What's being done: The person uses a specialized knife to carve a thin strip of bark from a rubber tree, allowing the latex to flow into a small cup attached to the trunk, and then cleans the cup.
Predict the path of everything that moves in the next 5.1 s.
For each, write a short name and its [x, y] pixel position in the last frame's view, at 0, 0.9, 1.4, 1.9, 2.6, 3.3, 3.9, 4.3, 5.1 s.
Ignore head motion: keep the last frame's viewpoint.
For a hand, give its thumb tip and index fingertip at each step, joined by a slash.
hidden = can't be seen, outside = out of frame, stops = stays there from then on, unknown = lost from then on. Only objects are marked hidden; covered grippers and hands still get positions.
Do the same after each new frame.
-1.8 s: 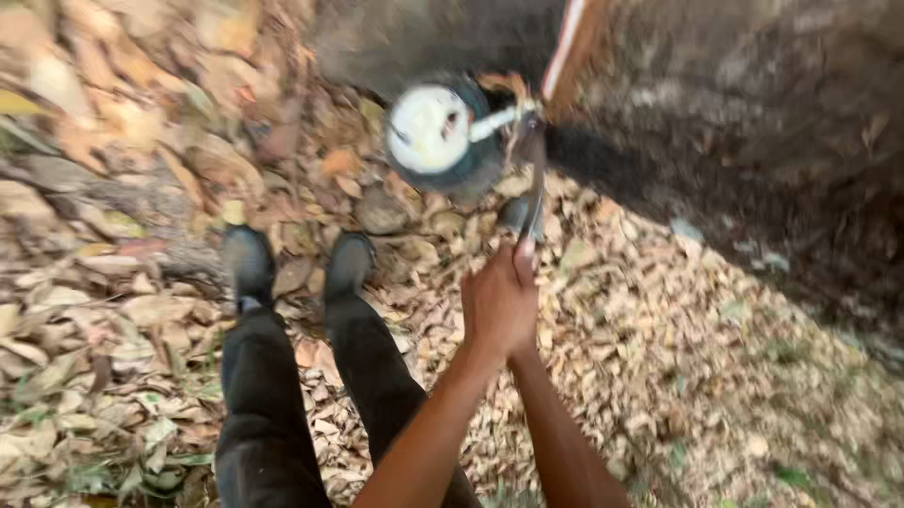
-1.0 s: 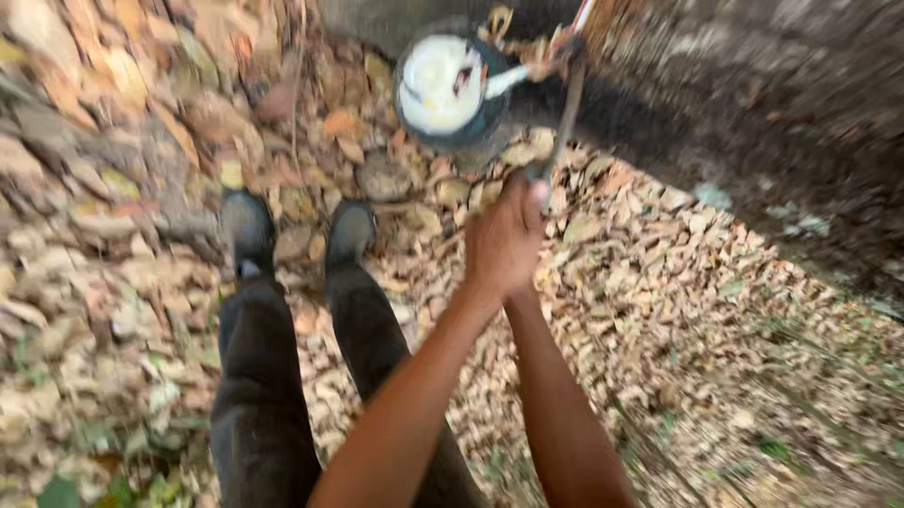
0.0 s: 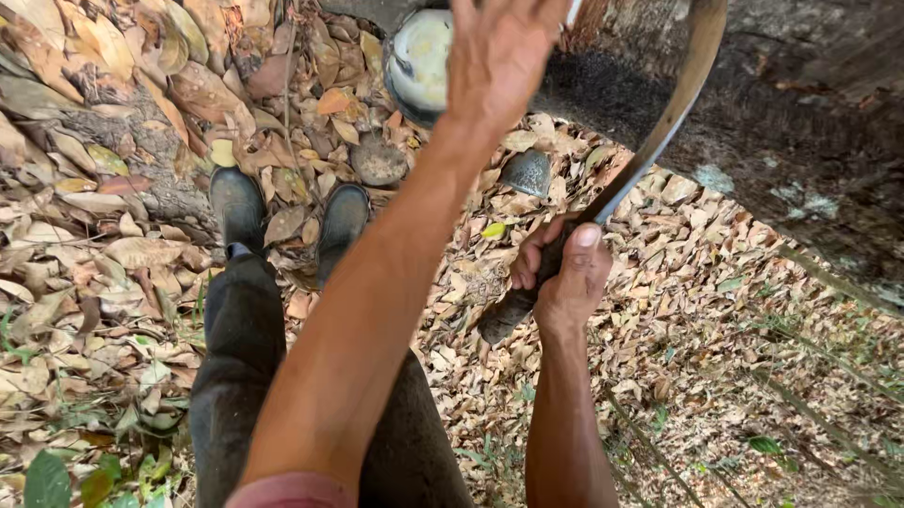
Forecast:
curved rubber tapping knife: [610, 200] [569, 95] [546, 35] [597, 75] [304, 119] [537, 202] [531, 177] [528, 179] [444, 236]
thin white strip of dried latex: hidden hidden hidden hidden [373, 98] [453, 113] [387, 120] [300, 177] hidden
right hand: [587, 234]/[545, 242] [415, 89]/[438, 45] [486, 57]/[500, 60] [534, 92]/[547, 96] [265, 127]/[272, 122] [443, 176]/[452, 194] [445, 183]/[457, 199] [455, 198]/[466, 211] [423, 228]/[425, 224]

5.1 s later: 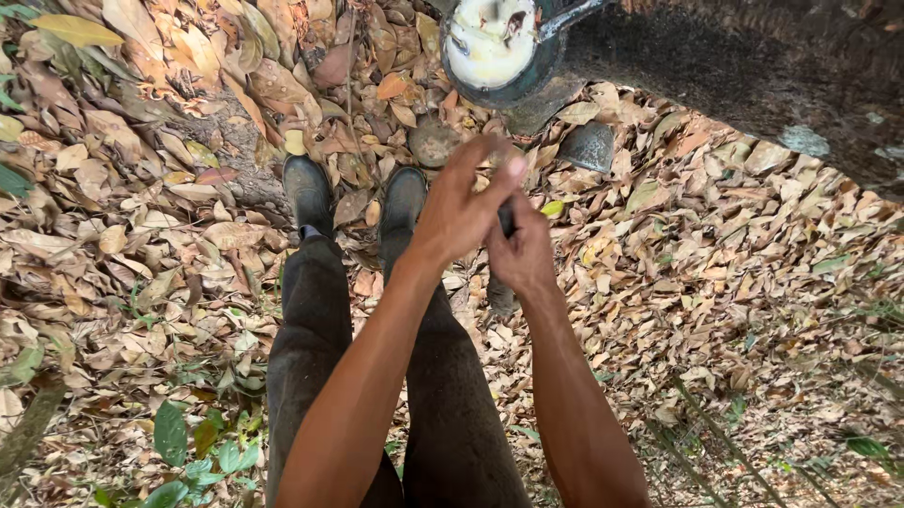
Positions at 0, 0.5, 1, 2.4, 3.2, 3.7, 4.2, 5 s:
curved rubber tapping knife: [506, 214] [400, 142] [406, 135] [363, 179] [364, 209] [352, 213] [362, 231] [380, 250]
dark latex collection cup: [500, 47] [508, 43] [514, 54] [429, 154] [412, 174] [410, 181] [415, 212] [428, 208]
white lump of coagulated latex: [490, 40] [495, 34] [514, 51] [419, 151] [418, 180] [404, 184] [416, 214] [475, 174]
left hand: [506, 157]/[496, 137] [425, 114]/[426, 123] [449, 91]/[412, 67] [396, 165]/[383, 117] [384, 140]/[398, 157] [378, 175]/[381, 164] [394, 179]/[406, 198] [394, 181]/[408, 204]
right hand: [485, 207]/[486, 203] [531, 69]/[556, 56] [556, 100]/[555, 90] [420, 197]/[411, 150] [432, 168]/[429, 160] [399, 219]/[392, 199] [420, 212]/[411, 210] [530, 169]/[519, 158]

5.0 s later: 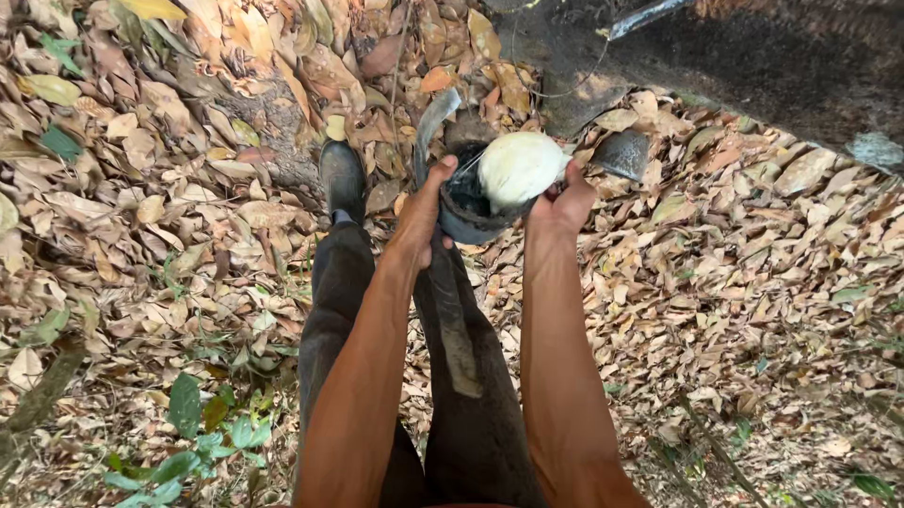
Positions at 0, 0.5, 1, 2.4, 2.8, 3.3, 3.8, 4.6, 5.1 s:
curved rubber tapping knife: [428, 233] [429, 215] [433, 216] [434, 208] [438, 181] [434, 201] [437, 206] [451, 212] [446, 209]
dark latex collection cup: [480, 195] [478, 193] [487, 185] [503, 178] [552, 82] [571, 51] stops
white lump of coagulated latex: [521, 168] [486, 187] [572, 143] [493, 170] [572, 50] [582, 38] [556, 38] stops
left hand: [451, 165]/[455, 192] [479, 188]/[446, 162] [456, 204]/[444, 190] [460, 197]/[447, 156] [486, 153]/[466, 126] [467, 182]/[465, 169] [471, 190]/[469, 180] [484, 190]/[484, 180] [472, 181]/[481, 182]
right hand: [576, 167]/[564, 155] [514, 164]/[505, 167] [593, 168]/[588, 151] [535, 201]/[554, 166] [618, 113]/[609, 83] [628, 74]/[642, 20] [627, 43]/[631, 24] [585, 80]/[579, 86] [538, 194]/[525, 171]

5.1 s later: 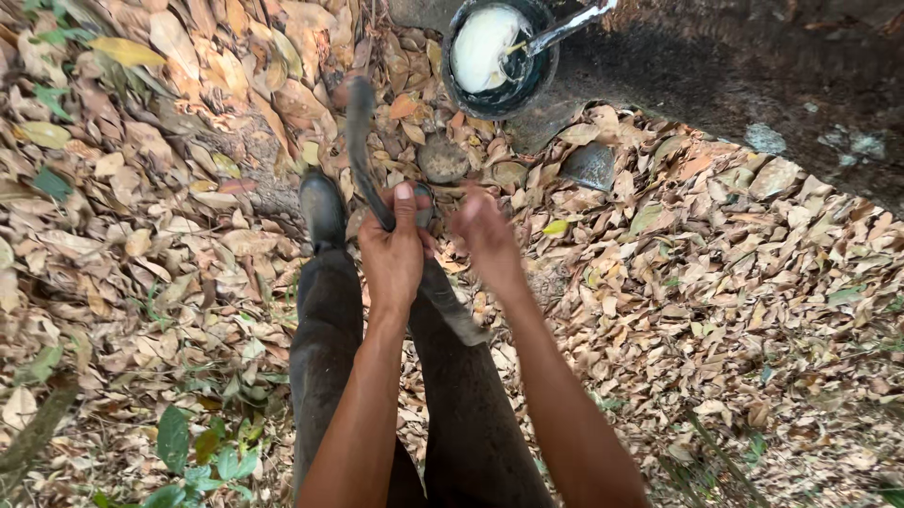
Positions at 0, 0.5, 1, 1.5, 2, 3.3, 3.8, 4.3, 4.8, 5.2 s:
curved rubber tapping knife: [384, 216] [381, 298] outside hidden hidden hidden hidden hidden hidden hidden
left hand: [405, 187]/[420, 190] [375, 275]/[384, 260] outside/[326, 456] unknown
right hand: [478, 199]/[468, 179] [388, 346]/[405, 296] outside unknown

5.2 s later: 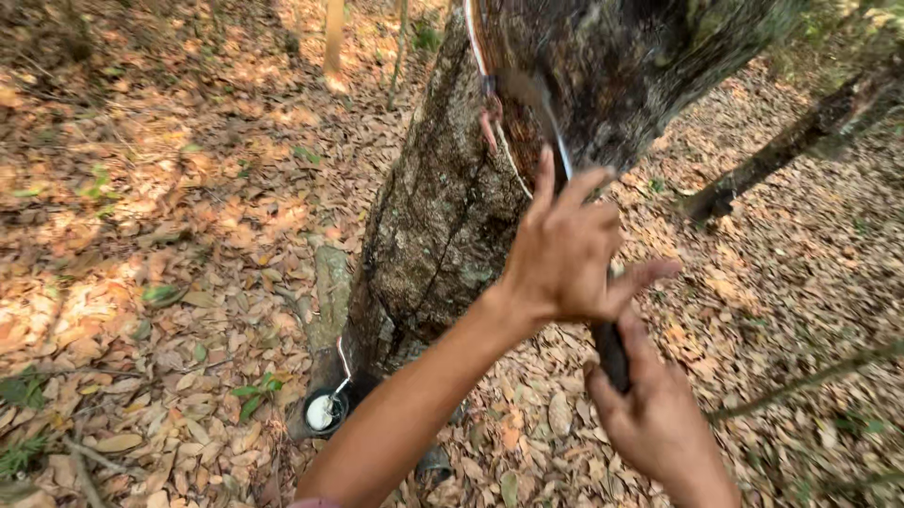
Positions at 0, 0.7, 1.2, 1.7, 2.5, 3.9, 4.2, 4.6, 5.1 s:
curved rubber tapping knife: [576, 212] [602, 251] [603, 221] [580, 248] [596, 246] [615, 244] [600, 242] [582, 238] [584, 238]
left hand: [668, 292]/[600, 272] [699, 332]/[622, 306] [713, 303]/[626, 285] [677, 311]/[621, 289] [707, 302]/[629, 298] [694, 253]/[643, 266] [681, 254]/[635, 269] [670, 253]/[620, 261] [671, 252]/[634, 266]
right hand: [593, 368]/[619, 303] [613, 389]/[626, 326] [615, 384]/[633, 311] [606, 361]/[607, 313] [638, 367]/[627, 308] [650, 315]/[638, 271] [641, 310]/[628, 276] [631, 303]/[614, 275] [626, 293]/[615, 278]

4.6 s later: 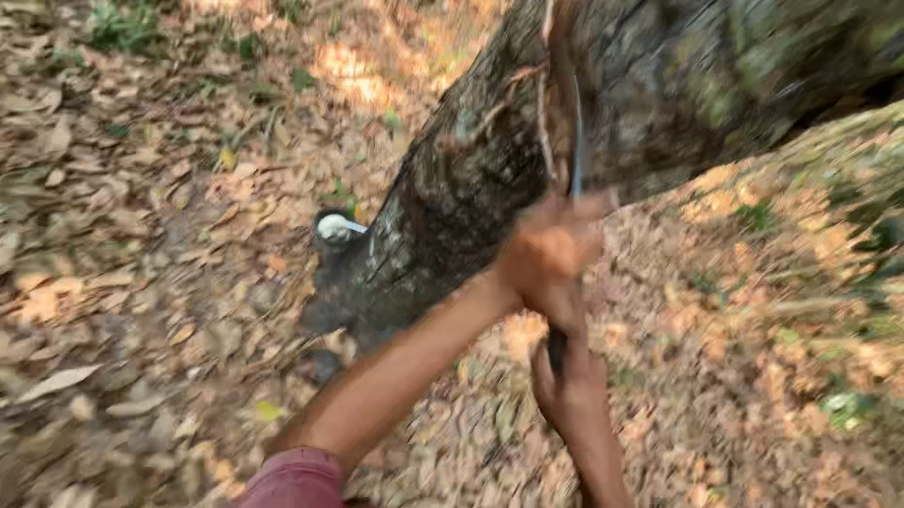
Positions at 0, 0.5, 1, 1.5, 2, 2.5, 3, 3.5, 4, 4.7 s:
curved rubber tapping knife: [573, 205] [586, 242] [578, 236] [596, 250] [578, 224] [593, 228] [586, 222] [618, 271] [609, 280] [629, 278]
left hand: [624, 304]/[579, 277] [634, 326]/[590, 318] [667, 307]/[618, 294] [673, 292]/[607, 244] [648, 276]/[604, 244] [654, 234]/[599, 232] [643, 246]/[619, 241] [667, 284]/[632, 276] [646, 289]/[620, 283] [678, 296]/[633, 290]
right hand: [544, 360]/[567, 319] [563, 377]/[573, 352] [592, 357]/[596, 342] [592, 329]/[589, 279] [595, 304]/[588, 280] [614, 277]/[599, 270] [617, 273]/[604, 266] [652, 325]/[639, 304] [643, 332]/[630, 326] [648, 335]/[630, 305]

